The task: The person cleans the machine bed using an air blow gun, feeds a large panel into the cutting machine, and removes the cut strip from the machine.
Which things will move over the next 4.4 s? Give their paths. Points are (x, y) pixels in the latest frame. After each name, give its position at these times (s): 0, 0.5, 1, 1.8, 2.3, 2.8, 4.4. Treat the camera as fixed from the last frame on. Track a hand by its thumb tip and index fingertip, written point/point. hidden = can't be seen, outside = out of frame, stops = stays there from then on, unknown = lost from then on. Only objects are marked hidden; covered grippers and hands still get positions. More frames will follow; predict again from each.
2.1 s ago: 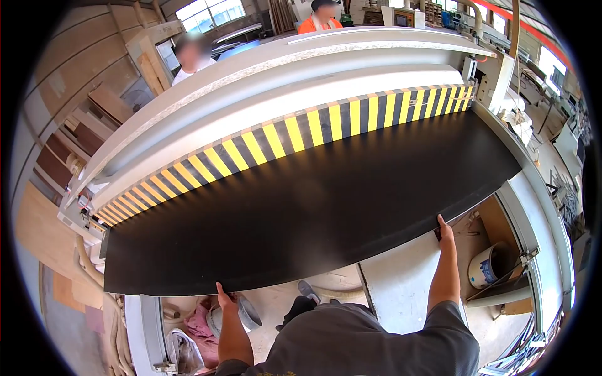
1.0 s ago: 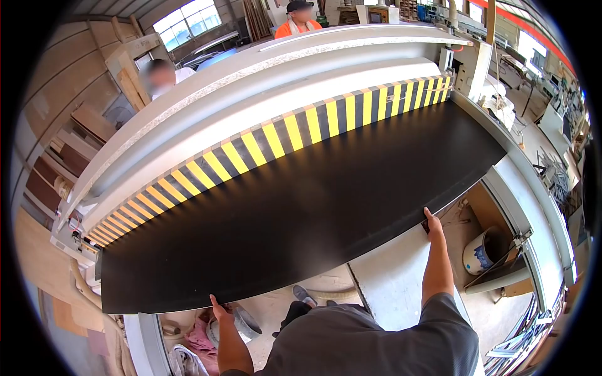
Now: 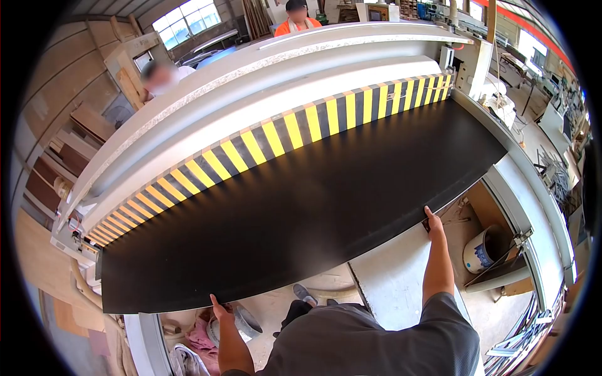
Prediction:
large black panel: (296, 208) (297, 208) (297, 208) (298, 209) (298, 209) (298, 209) (325, 242)
left hand: (210, 293)/(220, 299) (210, 293)/(220, 299) (210, 293)/(220, 300) (210, 294)/(220, 300) (211, 293)/(220, 299) (210, 293)/(220, 300) (217, 336)/(217, 335)
right hand: (425, 206)/(423, 214) (425, 205)/(422, 214) (425, 205)/(423, 214) (425, 206)/(423, 214) (425, 206)/(423, 215) (425, 206)/(423, 215) (456, 233)/(450, 235)

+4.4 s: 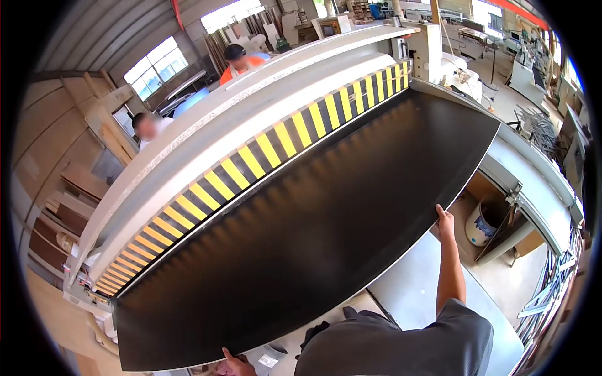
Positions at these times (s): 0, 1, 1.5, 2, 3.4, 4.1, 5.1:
large black panel: (309, 240) (387, 355) (418, 353) (433, 360) (394, 368) outside outside
left hand: (226, 349)/(227, 349) outside outside outside outside outside outside
right hand: (438, 205)/(434, 209) (511, 293)/(504, 299) (519, 302)/(513, 300) (492, 334)/(498, 318) unknown

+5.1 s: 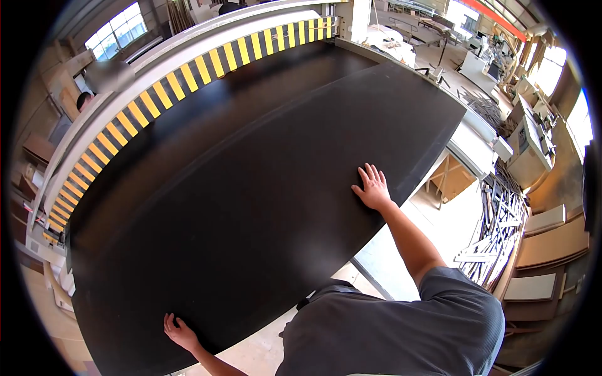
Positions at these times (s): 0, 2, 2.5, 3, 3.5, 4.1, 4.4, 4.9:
large black panel: (268, 214) (247, 204) (250, 205) (250, 205) (246, 203) (246, 204) (252, 207) (251, 207)
right hand: (356, 184)/(361, 169) (354, 168)/(359, 153) unknown

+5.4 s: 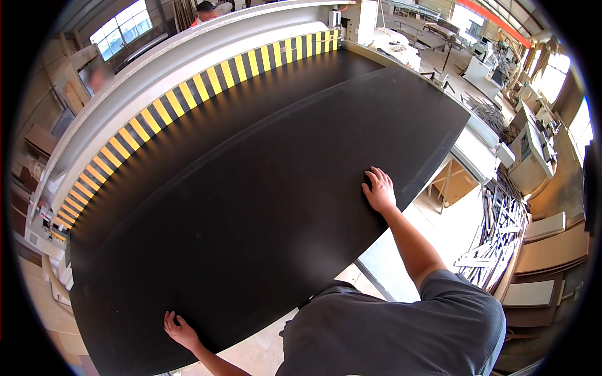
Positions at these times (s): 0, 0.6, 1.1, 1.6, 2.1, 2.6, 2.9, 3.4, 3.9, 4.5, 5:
large black panel: (268, 214) (269, 216) (269, 216) (269, 217) (268, 218) (269, 218) (267, 219) (254, 219) (239, 197) (177, 188) (210, 125)

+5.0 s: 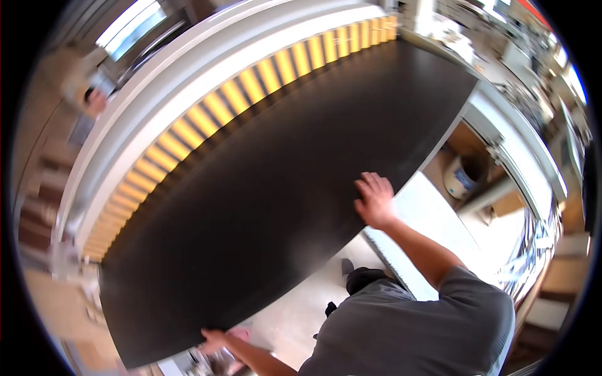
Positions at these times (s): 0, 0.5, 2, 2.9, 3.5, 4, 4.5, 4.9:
large black panel: (277, 188) (305, 149) (312, 131) (323, 126) (284, 112) (228, 137) (155, 218) (155, 218)
left hand: (195, 330)/(195, 340) (220, 249)/(218, 257) (214, 245)/(219, 251) (276, 221)/(264, 203) (247, 174)/(238, 162) (235, 142)/(226, 134) (305, 121)/(297, 108) (430, 239)/(437, 222)
right hand: (360, 201)/(360, 182) (353, 177)/(358, 154) (362, 149)/(363, 159) (356, 147)/(359, 163) (308, 116)/(311, 122) (363, 189)/(373, 175) (372, 200)/(386, 188) (434, 341)/(444, 346)

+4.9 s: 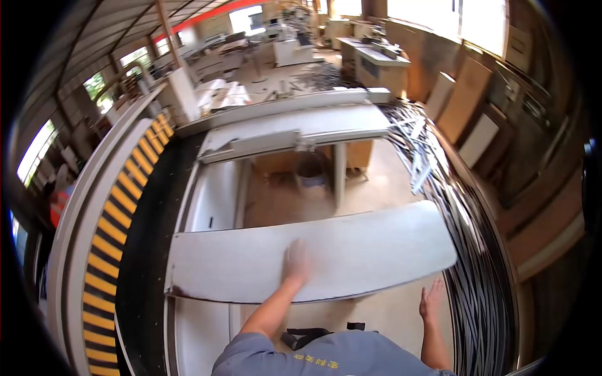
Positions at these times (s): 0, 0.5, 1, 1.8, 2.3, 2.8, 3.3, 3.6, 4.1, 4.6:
large black panel: outside outside outside outside outside outside outside outside (160, 347) (197, 307)
left hand: (312, 257)/(301, 242) (373, 210)/(361, 200) (359, 206)/(348, 199) (370, 200)/(361, 201) (354, 206)/(345, 211) (290, 219)/(280, 225) (188, 245)/(179, 254) (146, 280)/(142, 294) (137, 324)/(138, 339) (137, 330)/(139, 342)
right hand: (424, 292)/(437, 282) (495, 282)/(503, 278) (498, 260)/(500, 262) (406, 124)/(402, 120) (333, 114)/(324, 106) (257, 119)/(249, 115) (219, 130)/(212, 127) (211, 141)/(205, 137) (219, 151)/(223, 144) (223, 147)/(224, 140)

